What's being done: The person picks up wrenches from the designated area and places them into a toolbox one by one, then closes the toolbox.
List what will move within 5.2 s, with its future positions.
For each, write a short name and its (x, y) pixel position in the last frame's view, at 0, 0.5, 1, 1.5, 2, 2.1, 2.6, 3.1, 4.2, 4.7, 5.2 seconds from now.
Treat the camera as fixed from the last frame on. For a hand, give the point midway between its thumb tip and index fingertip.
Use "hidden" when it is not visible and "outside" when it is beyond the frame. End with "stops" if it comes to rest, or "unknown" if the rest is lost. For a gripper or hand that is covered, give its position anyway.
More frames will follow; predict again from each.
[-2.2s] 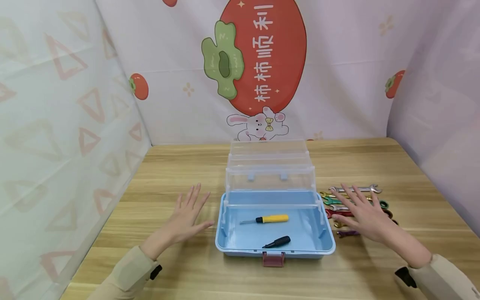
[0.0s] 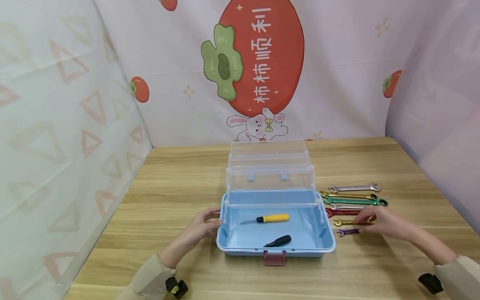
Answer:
purple wrench: (355, 232) (354, 231) (355, 231) (354, 232) (354, 232) (354, 232) (354, 226) (352, 210) (327, 185) (312, 181) (295, 180)
right hand: (358, 229) (356, 235) (356, 236) (356, 234) (356, 234) (357, 234) (358, 229) (358, 214) (330, 189) (314, 184) (296, 182)

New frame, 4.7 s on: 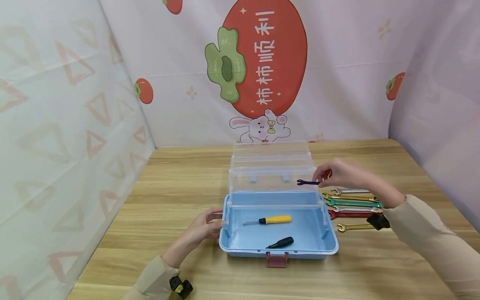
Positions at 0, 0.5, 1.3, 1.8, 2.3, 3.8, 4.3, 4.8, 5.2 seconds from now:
purple wrench: (314, 182) (298, 181) (270, 184) (265, 192) (265, 192) (265, 191) (273, 191) stops
right hand: (317, 186) (299, 183) (270, 187) (265, 194) (266, 194) (265, 192) (269, 192) (274, 195) (281, 196)

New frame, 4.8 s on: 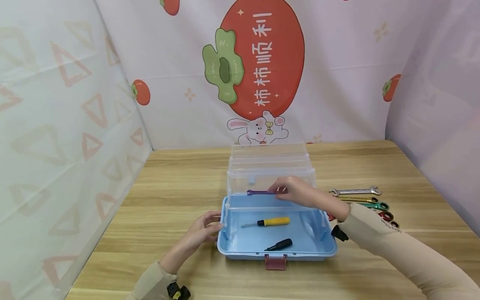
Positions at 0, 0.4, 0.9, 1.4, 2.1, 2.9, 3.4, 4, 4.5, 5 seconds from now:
right hand: (272, 196) (279, 197) (300, 199) (319, 200) (341, 209) (351, 227) (352, 231) stops

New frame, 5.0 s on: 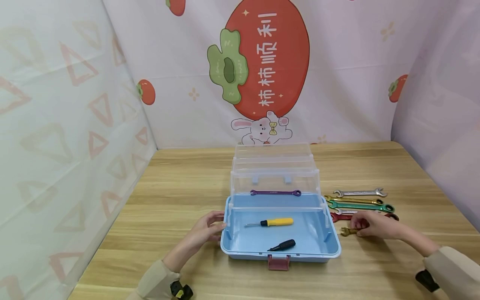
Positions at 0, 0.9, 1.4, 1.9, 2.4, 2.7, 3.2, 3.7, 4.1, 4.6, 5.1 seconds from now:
gold ratchet wrench: (355, 231) (356, 230) (358, 220) (355, 214) (349, 201) (343, 196) (328, 192) (316, 191) (304, 189) (292, 188) (280, 187)
right hand: (356, 234) (359, 234) (361, 225) (357, 217) (351, 207) (344, 201) (329, 196) (315, 194) (304, 192) (288, 190) (276, 190)

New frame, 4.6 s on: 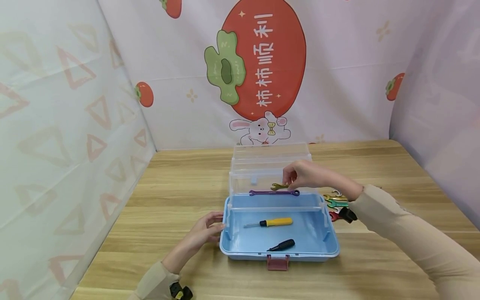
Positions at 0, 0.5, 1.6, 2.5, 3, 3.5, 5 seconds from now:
gold ratchet wrench: (286, 187) (274, 186) (269, 197) (269, 197) (269, 196) (268, 196) (281, 194)
right hand: (286, 190) (274, 190) (269, 201) (268, 202) (268, 200) (268, 199) (274, 194)

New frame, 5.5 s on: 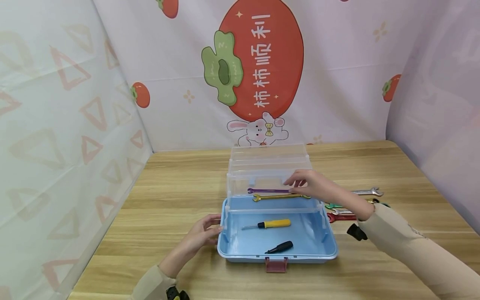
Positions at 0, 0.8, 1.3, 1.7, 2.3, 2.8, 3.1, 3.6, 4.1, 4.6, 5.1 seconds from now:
right hand: (288, 189) (324, 189) (339, 197) (342, 205) (344, 215) (346, 220) stops

